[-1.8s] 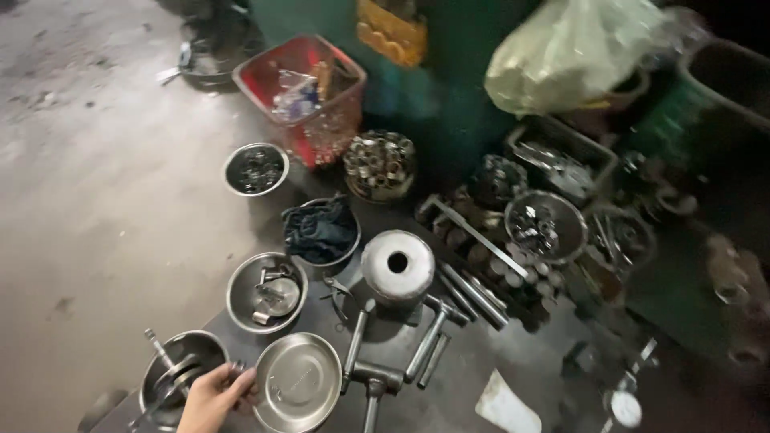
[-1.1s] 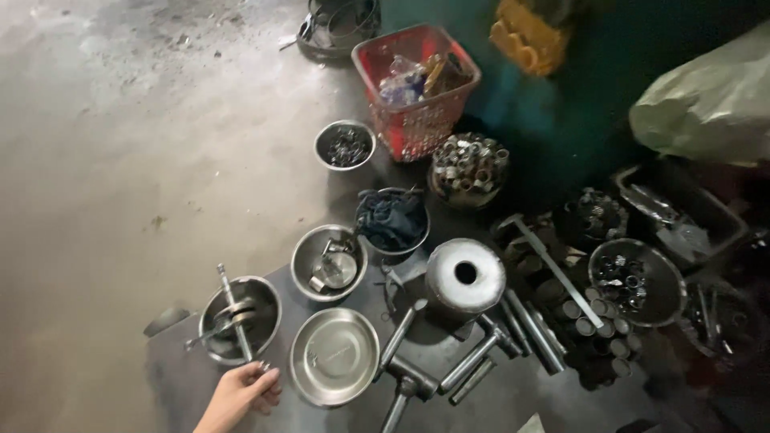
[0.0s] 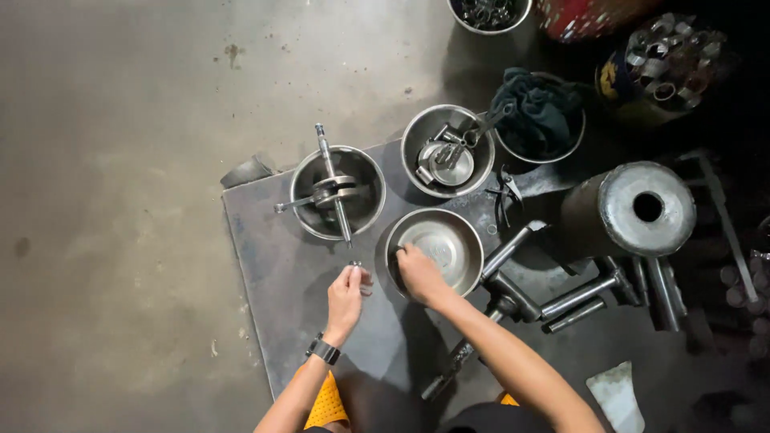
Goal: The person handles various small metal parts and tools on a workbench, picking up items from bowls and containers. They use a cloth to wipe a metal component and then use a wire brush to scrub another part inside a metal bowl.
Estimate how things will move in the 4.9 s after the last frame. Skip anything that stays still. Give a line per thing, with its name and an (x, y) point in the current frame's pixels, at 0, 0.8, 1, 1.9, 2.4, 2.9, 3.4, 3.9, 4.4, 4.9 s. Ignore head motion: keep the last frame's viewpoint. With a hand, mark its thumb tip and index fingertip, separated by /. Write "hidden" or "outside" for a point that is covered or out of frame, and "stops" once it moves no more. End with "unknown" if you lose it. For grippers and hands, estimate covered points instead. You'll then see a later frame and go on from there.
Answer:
small metal needle bearing cage: (355, 266) (398, 259) (398, 259) (387, 259) (399, 259) (398, 259) (396, 256) (407, 259) (384, 259) (402, 258)
left hand: (358, 269)/(366, 275) (394, 267)/(402, 259) (395, 267)/(402, 259) (385, 266)/(391, 257) (395, 266)/(403, 259) (396, 267)/(403, 259) (393, 262)/(400, 253) (405, 269)/(410, 262) (382, 264)/(387, 256) (401, 266)/(405, 258)
right hand: (404, 268)/(401, 257) (407, 257)/(411, 267) (405, 259)/(409, 265) (405, 274)/(409, 268) (406, 262)/(409, 265) (429, 250)/(431, 250) (437, 266)/(441, 262) (411, 261)/(414, 259) (410, 250)/(410, 244) (413, 257)/(410, 255)

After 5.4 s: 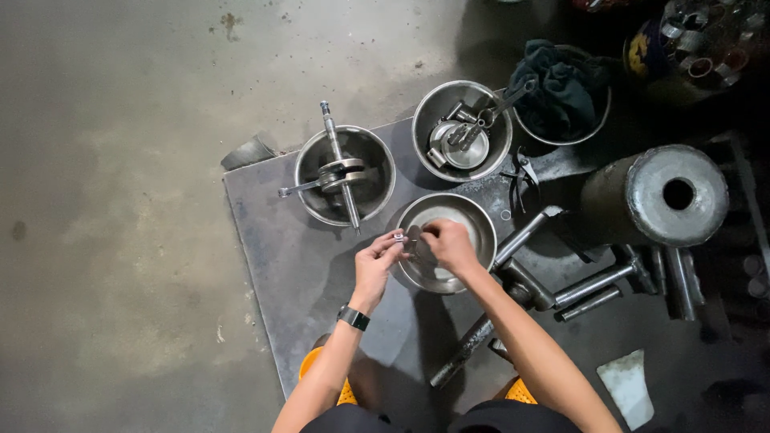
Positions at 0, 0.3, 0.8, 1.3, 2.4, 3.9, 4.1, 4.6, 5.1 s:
small metal needle bearing cage: (401, 238) (394, 241) (410, 242) (409, 243) (414, 239) stops
black-handled pliers: (523, 179) (523, 179) (523, 179) (523, 179) (523, 179) (444, 246) stops
left hand: (399, 247)/(405, 239) (392, 247)/(398, 240) (409, 250)/(412, 241) (408, 251)/(413, 244) (414, 254)/(419, 241) (413, 236)/(418, 228) (414, 235)/(420, 233) stops
right hand: (419, 237)/(423, 234) (412, 247)/(418, 239) (422, 239)/(422, 238) (417, 245)/(420, 243) (419, 242)/(420, 241) (444, 255)/(451, 243) (444, 255)/(452, 247) (443, 256)/(448, 254) (443, 258)/(448, 257)

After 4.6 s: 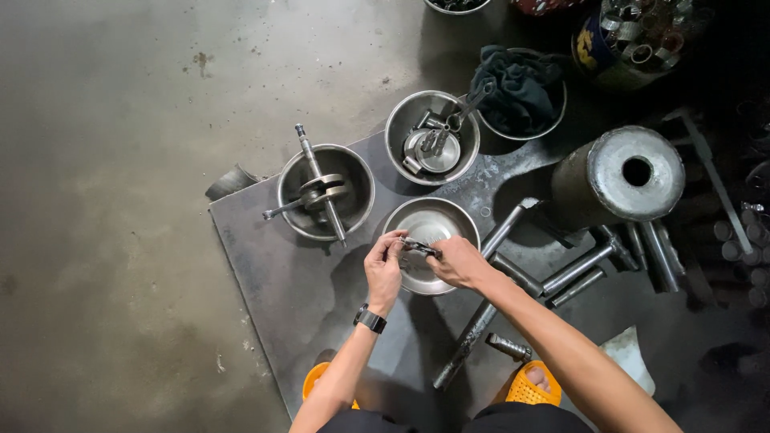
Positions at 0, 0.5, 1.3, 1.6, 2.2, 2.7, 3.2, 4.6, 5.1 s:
black-handled pliers: (428, 250) (430, 252) (429, 251) (430, 251) (429, 253) (520, 225) (525, 244) stops
left hand: (399, 241)/(405, 240) (401, 241)/(405, 243) (402, 238)/(404, 241) (404, 237)/(405, 242) (402, 236)/(403, 239) (396, 236)/(400, 246) (388, 242)/(390, 234) (402, 257)/(407, 248) (389, 251)/(395, 244)
right hand: (431, 259)/(435, 257) (431, 261)/(436, 260) (430, 259)/(439, 256) (433, 259)/(439, 255) (431, 260)/(439, 252) (511, 236)/(519, 227) (452, 266)/(448, 249) (411, 249)/(414, 245) (416, 272)/(420, 267)

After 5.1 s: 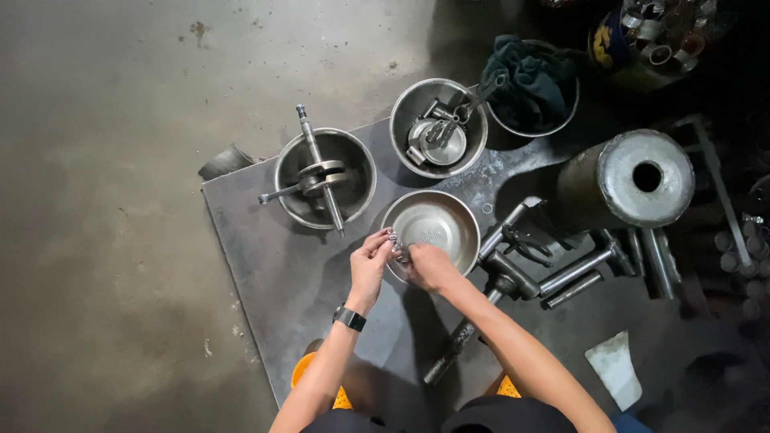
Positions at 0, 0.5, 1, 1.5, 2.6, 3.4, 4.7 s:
right hand: (413, 265)/(416, 259) (416, 236)/(411, 232) (411, 238)/(412, 236) (410, 260)/(415, 257) (403, 243)/(406, 242) (403, 260)/(410, 256) (414, 248)/(419, 245)

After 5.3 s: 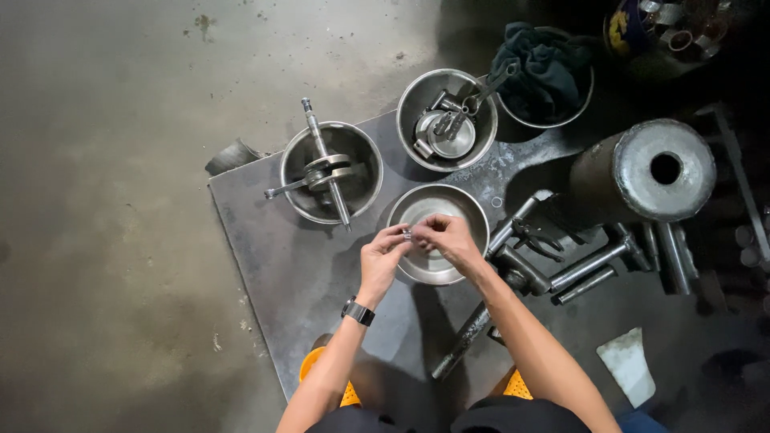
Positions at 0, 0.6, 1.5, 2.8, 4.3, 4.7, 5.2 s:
small metal needle bearing cage: (408, 235) (396, 233) (427, 223) (416, 230) stops
black-handled pliers: (537, 236) (537, 236) (536, 223) (441, 238) stops
left hand: (408, 246)/(411, 236) (397, 240)/(400, 232) (429, 237)/(433, 226) (413, 229)/(419, 227) (411, 224)/(413, 228) stops
right hand: (415, 233)/(416, 234) (414, 251)/(421, 245) (524, 224)/(530, 214) (443, 248)/(450, 243) stops

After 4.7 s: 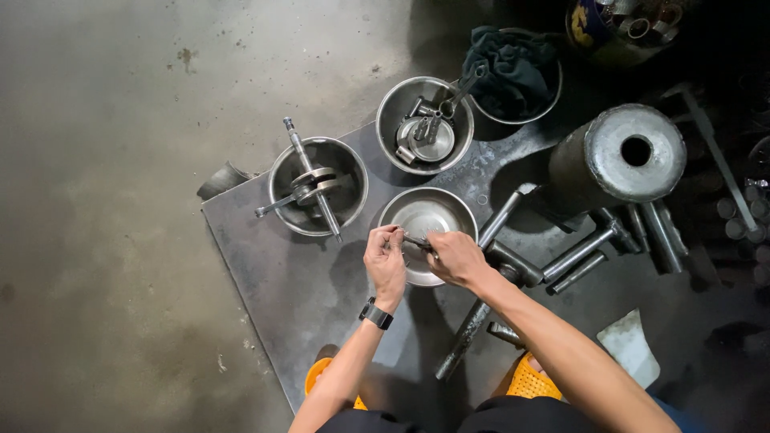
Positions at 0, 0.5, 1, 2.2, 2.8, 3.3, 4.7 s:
black-handled pliers: (426, 245) (427, 245) (527, 221) (522, 232) stops
left hand: (399, 230)/(401, 236) (403, 230)/(401, 239) (409, 233)/(407, 233) (400, 241)/(406, 230) (395, 242)/(401, 233) (389, 241)/(393, 232) (399, 247)/(402, 237)
right hand: (428, 254)/(436, 247) (432, 254)/(439, 247) (523, 236)/(530, 218) (420, 231)/(417, 226) (412, 244)/(414, 237) (417, 238)/(420, 233) (407, 239)/(406, 236)

